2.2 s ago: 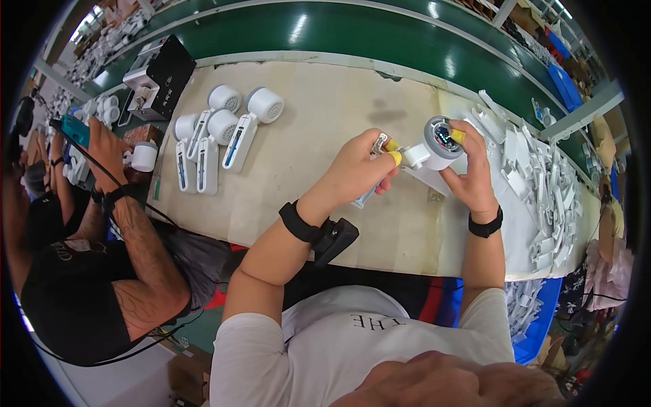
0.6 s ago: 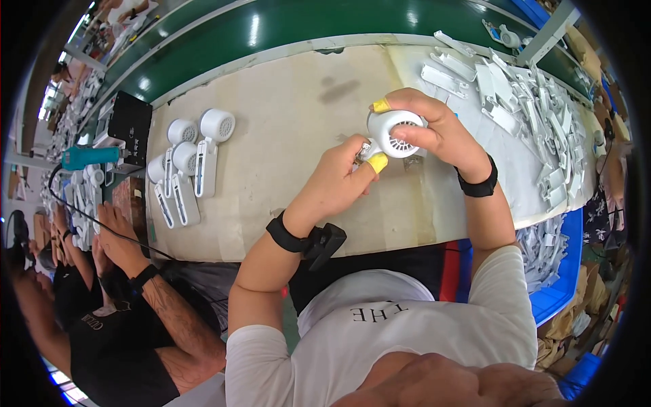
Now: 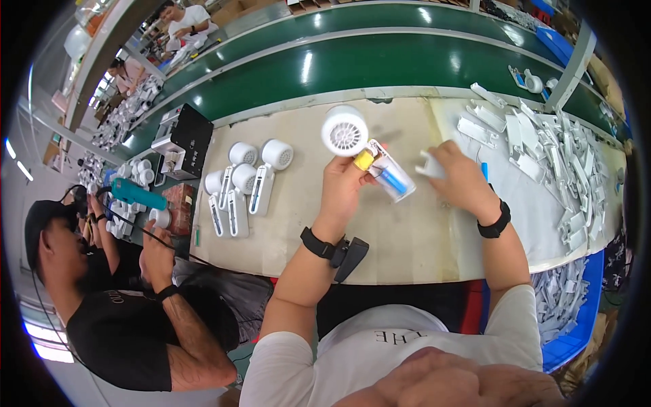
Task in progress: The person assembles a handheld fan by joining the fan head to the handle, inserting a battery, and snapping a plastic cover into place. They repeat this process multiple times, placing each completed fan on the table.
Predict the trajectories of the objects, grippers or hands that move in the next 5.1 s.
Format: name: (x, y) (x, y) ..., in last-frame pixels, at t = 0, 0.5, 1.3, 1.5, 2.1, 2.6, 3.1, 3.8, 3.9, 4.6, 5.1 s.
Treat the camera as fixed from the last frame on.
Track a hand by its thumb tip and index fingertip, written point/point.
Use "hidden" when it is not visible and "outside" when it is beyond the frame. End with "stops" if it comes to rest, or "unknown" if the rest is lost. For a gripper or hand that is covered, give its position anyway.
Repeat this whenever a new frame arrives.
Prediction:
white round fan head: (345, 131) (365, 158) (325, 157) (376, 148) (292, 166) stops
white fan handle with blue battery: (391, 175) (409, 171) (396, 191) (359, 195) (276, 205) stops
white plastic handle cover: (430, 166) (411, 176) (389, 198) hidden hidden hidden hidden hidden hidden hidden hidden
white round fan head: (533, 83) (533, 83) (533, 83) (533, 83) (533, 83) (533, 83) (505, 82) (412, 139) (420, 145) (423, 152) (432, 147)
white fan handle with blue battery: (517, 77) (517, 77) (517, 77) (517, 77) (517, 77) (517, 77) (517, 77) (400, 190) (399, 187) (380, 197) (388, 207)
left hand: (365, 154)/(373, 143) (392, 170)/(391, 152) (371, 179)/(373, 156) (365, 176)/(354, 157) (391, 208)/(392, 183) (436, 225)/(445, 209) (432, 227)/(444, 215) (340, 133)/(389, 136) (361, 140)/(387, 140) (381, 160)/(390, 159) (400, 180)/(403, 178)
right hand: (434, 184)/(432, 153) (415, 186)/(414, 150) (398, 220)/(414, 204) (400, 211)/(398, 193) (516, 332)/(505, 330) (500, 262)/(491, 251) (500, 76)/(510, 71) (427, 160)/(418, 111) (431, 161)/(427, 115) (437, 170)/(429, 142) (444, 159)/(438, 156)

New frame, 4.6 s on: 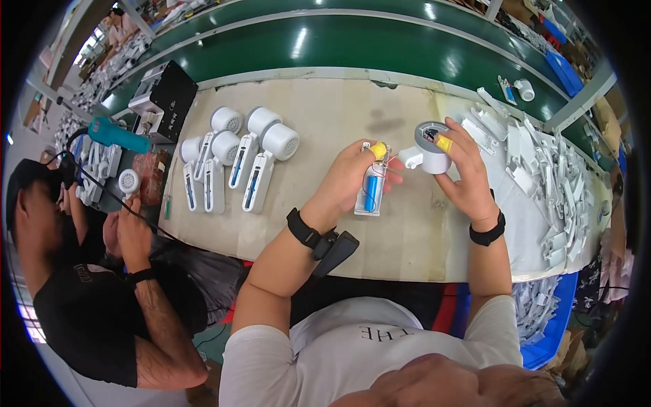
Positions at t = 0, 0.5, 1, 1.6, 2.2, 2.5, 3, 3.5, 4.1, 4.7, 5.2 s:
white round fan head: (433, 148) (443, 143) (445, 145) (441, 143) (438, 144) (434, 144) (434, 141) (434, 141) (425, 152) (429, 183) (434, 182)
white fan handle with blue battery: (372, 186) (381, 197) (383, 199) (381, 198) (380, 194) (391, 169) (389, 167) (390, 167) (387, 170) (387, 184) (387, 196)
left hand: (381, 148)/(389, 148) (399, 172)/(401, 170) (403, 176)/(401, 174) (396, 174)/(398, 175) (398, 178)/(397, 175) (397, 181)/(397, 176) (395, 179)/(396, 174) (399, 175)/(395, 173) (392, 184)/(385, 172) (398, 205)/(393, 188) (404, 209)/(400, 197)
right hand: (437, 167)/(438, 137) (445, 157)/(443, 153) (440, 158)/(442, 158) (442, 159)/(439, 154) (443, 160)/(436, 159) (444, 160)/(433, 156) (444, 159)/(433, 150) (445, 160)/(434, 149) (436, 168)/(430, 146) (425, 202)/(418, 172) (428, 190)/(421, 162)

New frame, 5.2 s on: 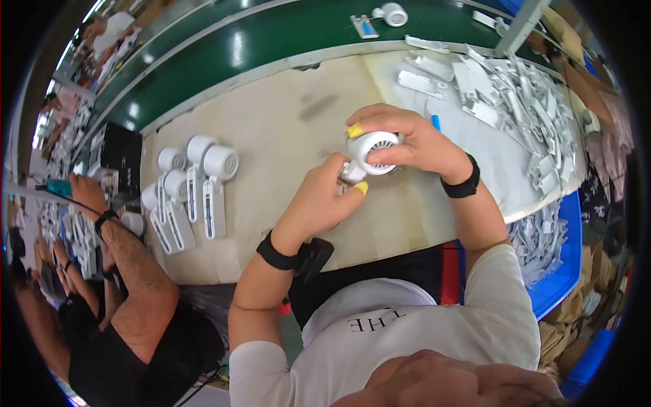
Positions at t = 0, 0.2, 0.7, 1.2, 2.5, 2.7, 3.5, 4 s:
white round fan head: (374, 152) (377, 144) (276, 112) (235, 119) (209, 149) (206, 148) (242, 169) hidden
white fan handle with blue battery: (348, 175) (343, 195) (331, 153) (305, 119) (297, 131) (297, 133) (245, 190) (224, 217)
white plastic handle cover: (422, 84) (422, 84) (407, 75) (367, 129) (296, 148) (296, 150) hidden hidden
white fan handle with blue battery: (364, 26) (364, 26) (364, 26) (364, 26) (364, 26) (364, 26) (364, 26) (291, 40)
left hand: (359, 187)/(352, 175) (361, 177)/(362, 175) (305, 129)/(314, 119) (266, 122)/(272, 106) (259, 141)/(258, 118) (256, 142)/(254, 118) (241, 192)/(229, 182) (290, 36)/(280, 44)
right hand: (374, 161)/(356, 134) (375, 145)/(359, 122) (414, 84)/(403, 63) (403, 152)/(401, 136) (330, 133)/(333, 95) (324, 153)/(320, 144) (354, 160)/(346, 141) (362, 195)/(353, 177)

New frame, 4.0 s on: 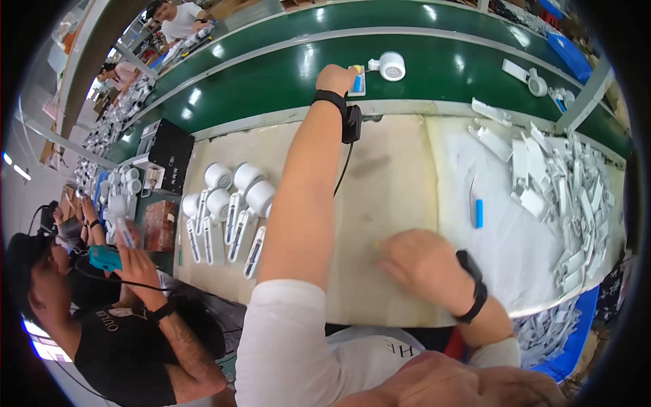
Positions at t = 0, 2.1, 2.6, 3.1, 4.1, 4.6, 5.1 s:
white round fan head: (392, 66) (447, 197) (444, 197) (423, 218) (366, 159) (326, 158) (352, 192)
white fan handle with blue battery: (356, 80) (357, 223) (361, 226) (380, 239) (377, 243) (374, 194) (387, 213)
white plastic handle cover: hidden hidden hidden (477, 168) (481, 130) (394, 218) (391, 228)
left hand: (355, 74)/(345, 79) (367, 222)/(375, 211) (377, 230)/(371, 212) (389, 243)/(382, 226) (369, 199)/(387, 189) (349, 180)/(358, 167) (378, 215)/(375, 192)
right hand: (390, 266)/(387, 250) (432, 213)/(446, 199) (430, 216)/(443, 197) (427, 250)/(421, 210) (488, 140)/(487, 120) (397, 221)/(398, 174) (385, 225)/(389, 177)

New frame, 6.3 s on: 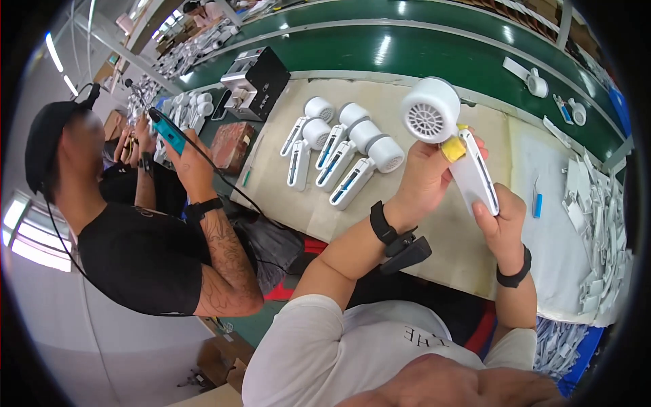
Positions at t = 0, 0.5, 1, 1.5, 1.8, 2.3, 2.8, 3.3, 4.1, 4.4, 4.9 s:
white round fan head: (430, 110) (393, 130) (407, 124) (427, 175) (388, 144) (391, 138) stops
white fan handle with blue battery: (480, 171) (408, 188) (441, 169) (410, 164) (389, 162) (354, 159) stops
white plastic handle cover: (470, 180) (416, 193) (448, 174) hidden hidden hidden hidden hidden hidden hidden hidden
white round fan head: (537, 84) (537, 84) (537, 84) (537, 84) (514, 70) (497, 60) (490, 129) (534, 174) (524, 190) (514, 201) (521, 200)
white fan handle with blue battery: (516, 69) (516, 69) (516, 69) (516, 69) (516, 69) (475, 50) (450, 190) (479, 208) (470, 195) (473, 204) (480, 203)
left hand: (457, 142)/(466, 127) (412, 159)/(414, 151) (423, 140)/(434, 137) (405, 187)/(408, 168) (370, 164)/(368, 143) (400, 174)/(399, 144) (456, 162)/(463, 128) (478, 163)/(496, 163) (482, 211)/(482, 197) (484, 220)/(477, 203) (482, 222)/(479, 214)
right hand: (475, 200)/(484, 203) (445, 216)/(448, 194) (446, 209)/(448, 198) (492, 172)/(497, 163) (512, 73)/(517, 69) (503, 76)/(502, 53) (510, 161)/(499, 142) (531, 186)/(539, 165) (532, 200)/(532, 199) (519, 224)/(521, 175) (514, 220)/(512, 179)

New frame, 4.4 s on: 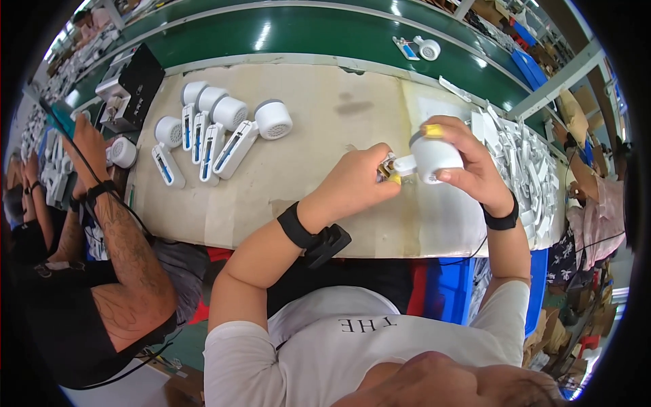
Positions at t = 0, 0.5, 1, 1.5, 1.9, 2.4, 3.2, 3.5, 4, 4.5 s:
white round fan head: (436, 157) (445, 155) (434, 162) (442, 156) (449, 158) (397, 105) (374, 133) (371, 127) (381, 139) (376, 113)
white fan handle with blue battery: (387, 169) (389, 167) (388, 177) (387, 187) (391, 198) (414, 171) (408, 150) (408, 148) (408, 152) (424, 160)
left hand: (395, 184)/(383, 168) (393, 186)/(386, 179) (387, 193)/(380, 179) (392, 195)/(393, 187) (396, 178)/(396, 185) (372, 141)/(385, 134) (375, 151)/(374, 128) (371, 146)/(371, 123) (372, 154)/(369, 129) (375, 142)/(386, 127)
right hand: (437, 181)/(430, 131) (432, 177)/(420, 137) (422, 182)/(409, 147) (417, 166)/(404, 140) (414, 163)/(402, 140) (406, 158)/(410, 132) (393, 164)/(396, 139) (394, 167)/(395, 142) (387, 173)/(396, 141) (484, 167)/(489, 150)

